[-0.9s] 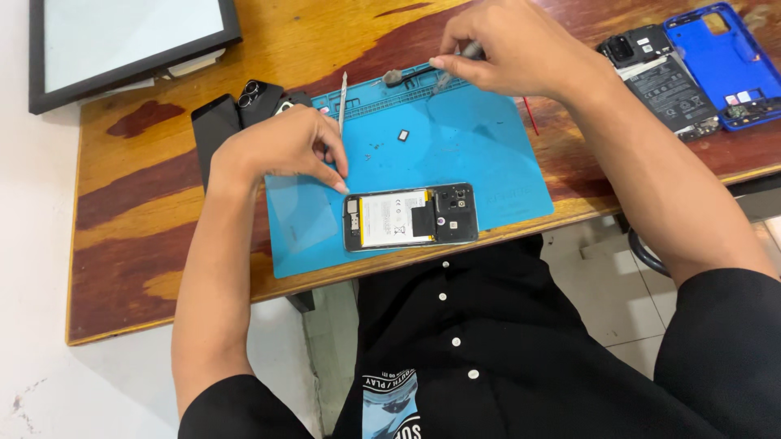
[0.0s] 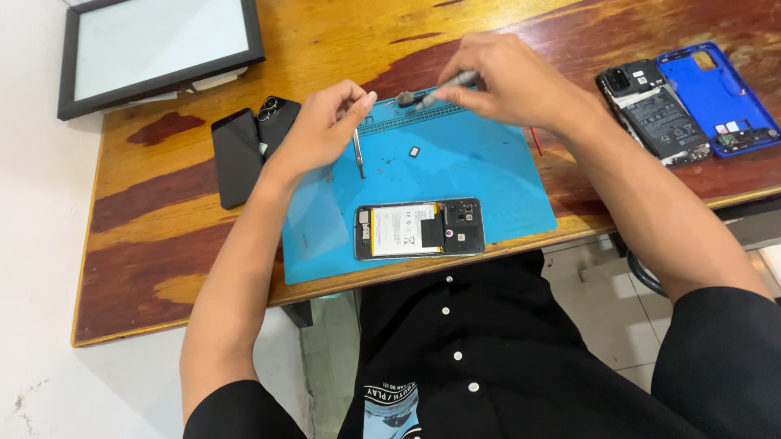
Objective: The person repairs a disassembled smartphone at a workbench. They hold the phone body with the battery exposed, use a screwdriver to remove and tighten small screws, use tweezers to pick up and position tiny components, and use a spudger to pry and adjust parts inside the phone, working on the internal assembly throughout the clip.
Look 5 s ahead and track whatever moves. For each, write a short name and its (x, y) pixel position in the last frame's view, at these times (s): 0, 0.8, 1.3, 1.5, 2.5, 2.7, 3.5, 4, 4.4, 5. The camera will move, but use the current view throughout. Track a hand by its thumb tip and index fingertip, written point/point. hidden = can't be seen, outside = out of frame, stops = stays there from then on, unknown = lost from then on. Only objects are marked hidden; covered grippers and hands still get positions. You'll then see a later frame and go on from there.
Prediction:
gray precision screwdriver: (454, 84) (436, 87) (432, 89) (431, 89) (496, 182) (505, 181) (499, 190) stops
left hand: (371, 102)/(365, 116) (372, 84)/(379, 107) (378, 88)/(385, 111) (382, 91)/(387, 111) (476, 226)/(476, 220) (475, 226)/(477, 224) (473, 221)/(475, 221) (472, 216)/(475, 216) (445, 288)/(473, 209) (446, 284)/(474, 208)
right hand: (439, 100)/(446, 85) (425, 92)/(430, 80) (425, 94)/(429, 80) (426, 95)/(430, 75) (490, 191)/(513, 155) (499, 191)/(523, 153) (495, 199)/(515, 164) (493, 201)/(514, 171) stops

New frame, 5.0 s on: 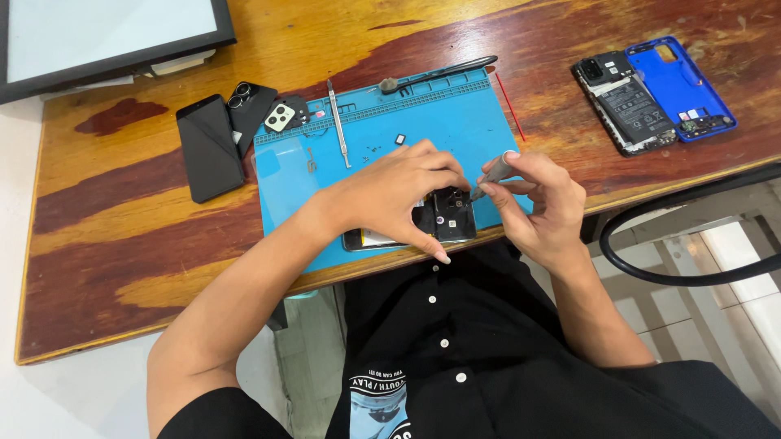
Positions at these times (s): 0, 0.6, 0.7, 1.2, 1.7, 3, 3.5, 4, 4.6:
gray precision screwdriver: (493, 174) (482, 181) (482, 181) (484, 174) (486, 169) (524, 149) (507, 163) (506, 163) (510, 176)
left hand: (441, 267)/(465, 190) (441, 267)/(461, 192) (441, 258)/(458, 186) (375, 119)/(370, 105) (377, 125)/(368, 110) (398, 115)/(381, 110) (439, 130)/(431, 157) (447, 139)/(435, 167) (462, 246)/(462, 202)
right hand: (486, 183)/(511, 150) (486, 189)/(490, 162) (485, 188)/(491, 163) (476, 194)/(494, 155) (472, 187)/(491, 144) (509, 159)/(562, 127) (490, 161)/(557, 159) (488, 163)/(548, 168) (496, 187)/(547, 164)

